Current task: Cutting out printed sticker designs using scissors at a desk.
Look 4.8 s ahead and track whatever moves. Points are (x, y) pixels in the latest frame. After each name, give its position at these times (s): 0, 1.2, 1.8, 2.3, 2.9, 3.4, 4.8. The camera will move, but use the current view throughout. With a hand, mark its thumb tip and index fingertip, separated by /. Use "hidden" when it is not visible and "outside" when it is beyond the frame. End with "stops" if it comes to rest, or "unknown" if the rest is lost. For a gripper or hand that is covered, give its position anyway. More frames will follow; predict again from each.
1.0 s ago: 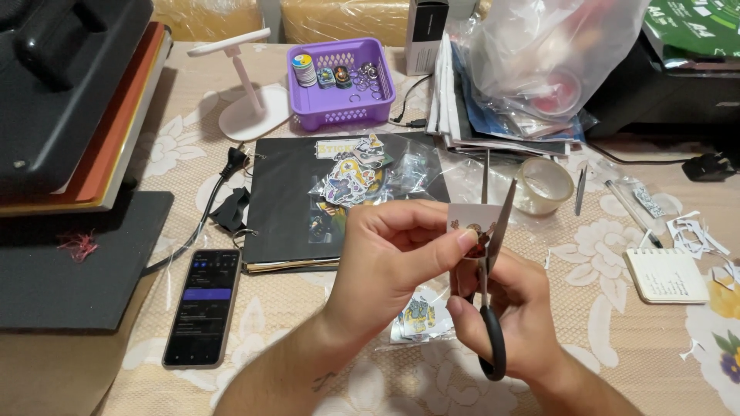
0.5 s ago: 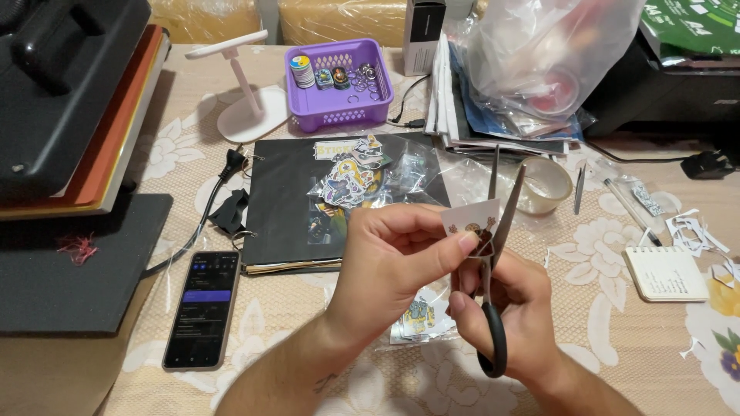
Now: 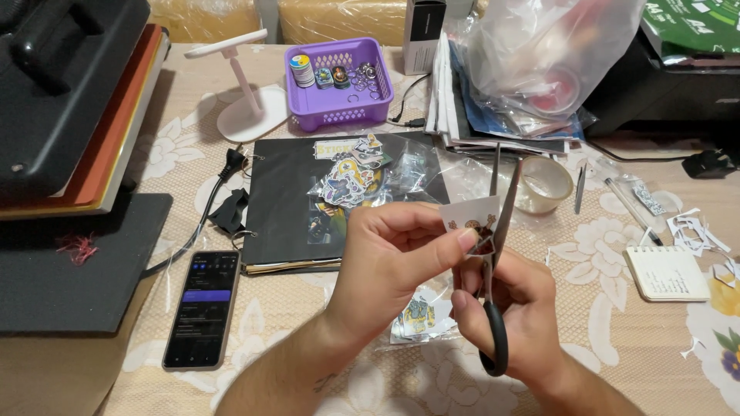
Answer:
black-handled scissors: (488, 265) (491, 264) (493, 261) (494, 261) (486, 265) (470, 272) (486, 264)
small printed sticker paper: (473, 226) (478, 230) (478, 233) (477, 228) (464, 219) (453, 215) (474, 221)
left hand: (475, 240)/(473, 249) (479, 242)/(479, 252) (487, 254)/(484, 254) (477, 243)/(472, 245) (456, 224)/(454, 224) (437, 215)/(435, 215) (470, 228)/(465, 258)
right hand: (449, 291)/(474, 302) (453, 288)/(476, 301) (456, 285)/(472, 290) (455, 286)/(474, 302) (447, 292)/(471, 303) (437, 299)/(456, 307) (452, 291)/(472, 292)

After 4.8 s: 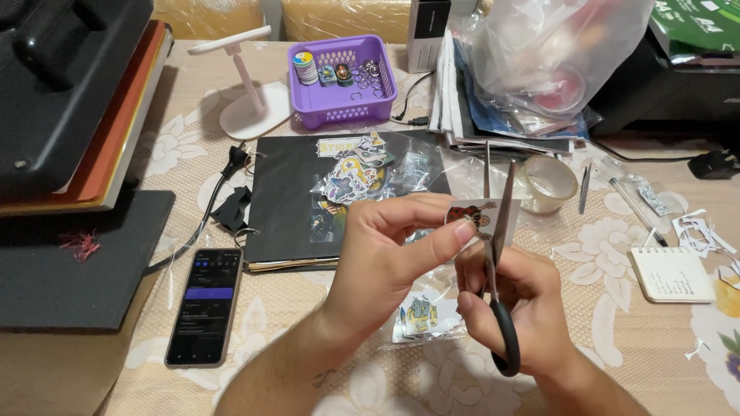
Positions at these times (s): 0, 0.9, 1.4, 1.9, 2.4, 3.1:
left hand: (477, 228)/(471, 258) (467, 230)/(467, 226) (470, 232)/(470, 232) (479, 230)/(475, 256) (469, 229)/(469, 229) (462, 225)/(464, 224)

